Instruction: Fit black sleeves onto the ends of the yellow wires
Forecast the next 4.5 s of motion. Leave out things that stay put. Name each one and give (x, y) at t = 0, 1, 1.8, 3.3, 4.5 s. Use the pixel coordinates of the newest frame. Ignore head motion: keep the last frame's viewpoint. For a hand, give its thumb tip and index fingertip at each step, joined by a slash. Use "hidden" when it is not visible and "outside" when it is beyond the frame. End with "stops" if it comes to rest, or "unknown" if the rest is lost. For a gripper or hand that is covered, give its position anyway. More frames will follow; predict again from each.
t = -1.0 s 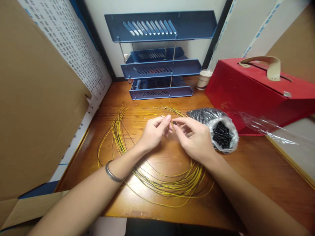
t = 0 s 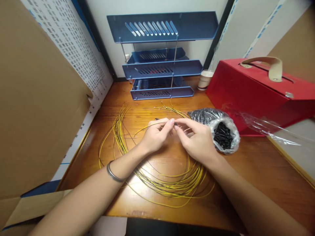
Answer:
single yellow wire: (162, 123) (172, 125) (174, 145) (170, 142) (169, 140)
left hand: (174, 120)/(171, 135) (170, 114)/(169, 129) (175, 121)/(168, 133) (172, 116)/(174, 124) (173, 117)/(172, 125)

